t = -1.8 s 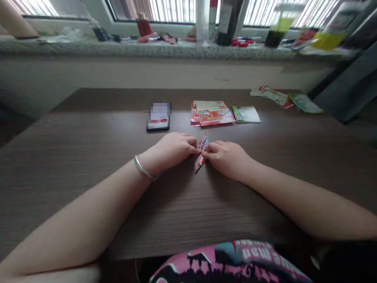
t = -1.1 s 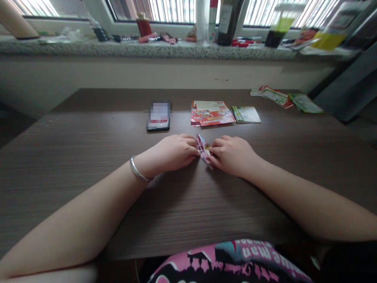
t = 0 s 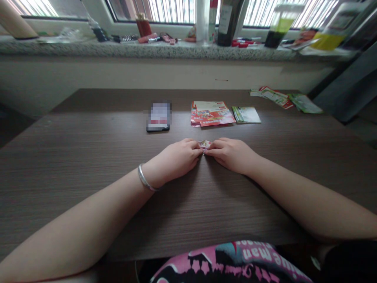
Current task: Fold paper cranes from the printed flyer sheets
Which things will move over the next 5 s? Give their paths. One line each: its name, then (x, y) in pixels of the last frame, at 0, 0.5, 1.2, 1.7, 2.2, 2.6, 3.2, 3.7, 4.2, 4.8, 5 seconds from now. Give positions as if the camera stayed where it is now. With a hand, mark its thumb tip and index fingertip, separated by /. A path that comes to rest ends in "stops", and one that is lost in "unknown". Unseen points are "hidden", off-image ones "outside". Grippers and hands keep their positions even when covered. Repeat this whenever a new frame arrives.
left hand: (200, 157)/(204, 154) (196, 158)/(195, 155) (200, 157)/(207, 152) (202, 154)/(199, 154) (203, 154)/(201, 153) (204, 153)/(199, 153) (202, 153)/(202, 154) (202, 156)/(203, 155) (202, 158)/(203, 154) (201, 159)/(205, 156) (203, 159)/(206, 155)
right hand: (212, 155)/(204, 154) (223, 154)/(220, 155) (220, 146)/(222, 147) (209, 156)/(206, 154) (208, 155)/(210, 156) (209, 153)/(209, 153) (208, 151)/(209, 152) (208, 151)/(212, 153) (210, 150)/(214, 152) stops

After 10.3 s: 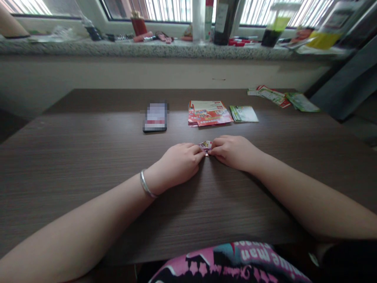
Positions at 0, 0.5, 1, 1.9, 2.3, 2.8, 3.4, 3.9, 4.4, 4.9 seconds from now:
small folded printed paper: (206, 147) (206, 148) (206, 147) (206, 153) (202, 154) (203, 149) stops
left hand: (198, 161)/(204, 156) (196, 160)/(200, 158) (196, 159)/(197, 159) (196, 150)/(199, 147) (200, 151)/(198, 149) (200, 154)/(202, 152) (201, 154)/(197, 153) (200, 154)/(196, 154) (200, 155)/(198, 154) (202, 157)/(202, 154)
right hand: (214, 154)/(211, 156) (218, 153)/(216, 156) (217, 155)/(219, 156) (213, 151)/(207, 151) (207, 161)/(206, 156) (209, 157)/(206, 153) (208, 156)/(205, 153) (206, 156)/(205, 153) (207, 154)/(207, 155) (209, 152)/(211, 154)

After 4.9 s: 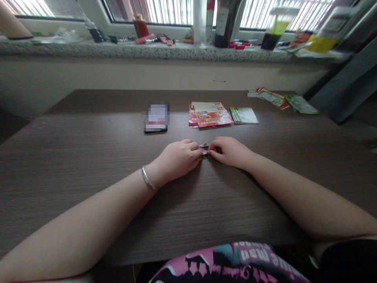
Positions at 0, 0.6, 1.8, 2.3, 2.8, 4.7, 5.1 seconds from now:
left hand: (202, 158)/(202, 155) (199, 160)/(206, 155) (196, 160)/(205, 155) (198, 159)/(205, 155) (196, 160)/(203, 157) (190, 159)/(198, 160) (196, 155)/(195, 155)
right hand: (210, 153)/(211, 155) (209, 151)/(215, 153) (210, 152)/(208, 153) (214, 155)/(211, 158) (218, 154)/(214, 157) (222, 158)/(221, 161) (216, 150)/(217, 154)

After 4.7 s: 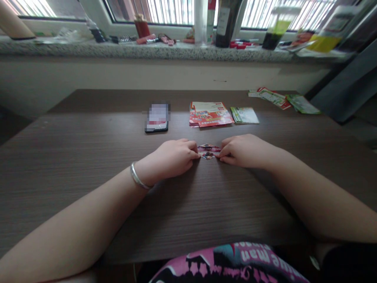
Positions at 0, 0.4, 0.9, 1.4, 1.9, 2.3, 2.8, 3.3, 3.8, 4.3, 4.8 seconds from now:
left hand: (191, 159)/(199, 159) (197, 155)/(196, 154) (199, 151)/(199, 140) (200, 153)/(201, 145) (200, 156)/(201, 147) (199, 154)/(200, 148) (199, 155)/(202, 151) (200, 156)/(202, 155) (200, 153)/(202, 153) (203, 157)/(199, 154) (200, 153)/(196, 153)
right hand: (223, 158)/(222, 160) (217, 149)/(218, 153) (213, 145)/(212, 140) (210, 155)/(208, 148) (210, 153)/(208, 147) (208, 152)/(208, 143) (209, 153)/(210, 152) (211, 155)/(210, 155) (210, 156)/(207, 155) stops

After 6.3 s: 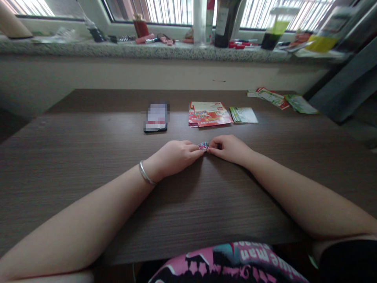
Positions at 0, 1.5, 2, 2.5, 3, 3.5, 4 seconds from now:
left hand: (197, 157)/(203, 154) (200, 156)/(200, 156) (196, 156)/(202, 155) (195, 157)/(202, 155) (196, 156)/(200, 156) (193, 156)/(195, 158) (197, 159)/(207, 152)
right hand: (208, 150)/(212, 153) (208, 151)/(213, 151) (208, 151)/(211, 150) (212, 153)/(208, 155) (215, 153)/(214, 155) (221, 152)/(219, 155) (222, 153)/(217, 156)

